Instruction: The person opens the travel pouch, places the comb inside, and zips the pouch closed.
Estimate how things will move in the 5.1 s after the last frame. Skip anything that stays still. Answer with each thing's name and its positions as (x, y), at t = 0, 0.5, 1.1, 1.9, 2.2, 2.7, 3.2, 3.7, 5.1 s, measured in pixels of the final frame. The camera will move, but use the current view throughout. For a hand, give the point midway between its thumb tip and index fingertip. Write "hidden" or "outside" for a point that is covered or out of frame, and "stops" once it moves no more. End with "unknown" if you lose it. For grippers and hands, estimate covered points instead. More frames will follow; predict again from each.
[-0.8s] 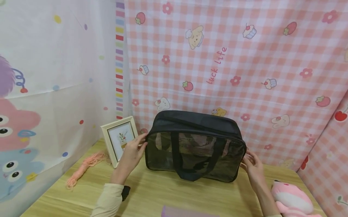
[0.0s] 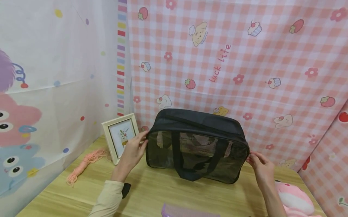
right hand: (246, 150) (250, 148) (251, 146) (251, 145) (251, 143) (249, 141) (247, 138) (246, 135) (241, 131)

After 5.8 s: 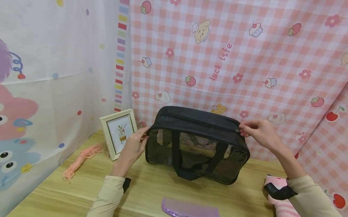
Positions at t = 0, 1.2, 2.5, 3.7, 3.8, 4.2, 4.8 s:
right hand: (236, 126) (228, 122) (216, 116) (207, 113) (207, 113) (203, 112) (199, 111)

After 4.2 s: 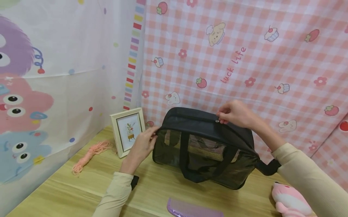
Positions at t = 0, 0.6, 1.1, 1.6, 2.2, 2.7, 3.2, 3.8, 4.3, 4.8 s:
right hand: (214, 115) (210, 113) (205, 112) (200, 112) (192, 111) (187, 110) (184, 110) (181, 109) (185, 112) (194, 118)

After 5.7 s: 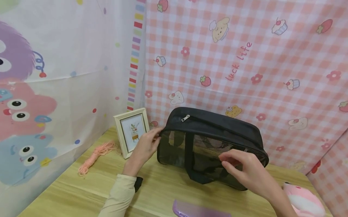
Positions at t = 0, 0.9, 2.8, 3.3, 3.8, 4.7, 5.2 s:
purple comb: (200, 212) (200, 212) hidden (206, 210) (207, 199) (214, 191) (221, 179)
right hand: (217, 159) (222, 193) unknown

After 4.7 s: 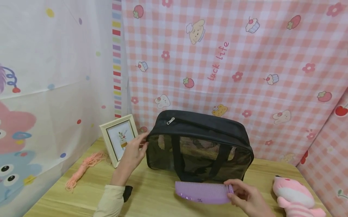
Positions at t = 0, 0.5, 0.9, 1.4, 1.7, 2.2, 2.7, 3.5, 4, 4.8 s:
purple comb: (204, 192) (209, 180) (216, 169) (218, 157) (230, 142) (249, 129) (256, 131) (252, 134) (247, 133) (241, 133)
right hand: (223, 184) (231, 177) (244, 172) (247, 162) (260, 150) (278, 133) (284, 128) (274, 126) (265, 122) (258, 120)

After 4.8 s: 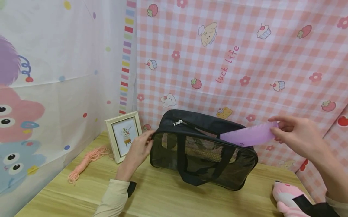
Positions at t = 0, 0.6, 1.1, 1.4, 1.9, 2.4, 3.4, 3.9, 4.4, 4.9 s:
purple comb: (249, 136) (243, 136) (239, 137) (237, 138) (233, 140) (231, 141) (229, 146) (228, 149) (227, 154) (225, 162)
right hand: (264, 124) (257, 124) (251, 125) (247, 126) (241, 129) (240, 130) (233, 135) stops

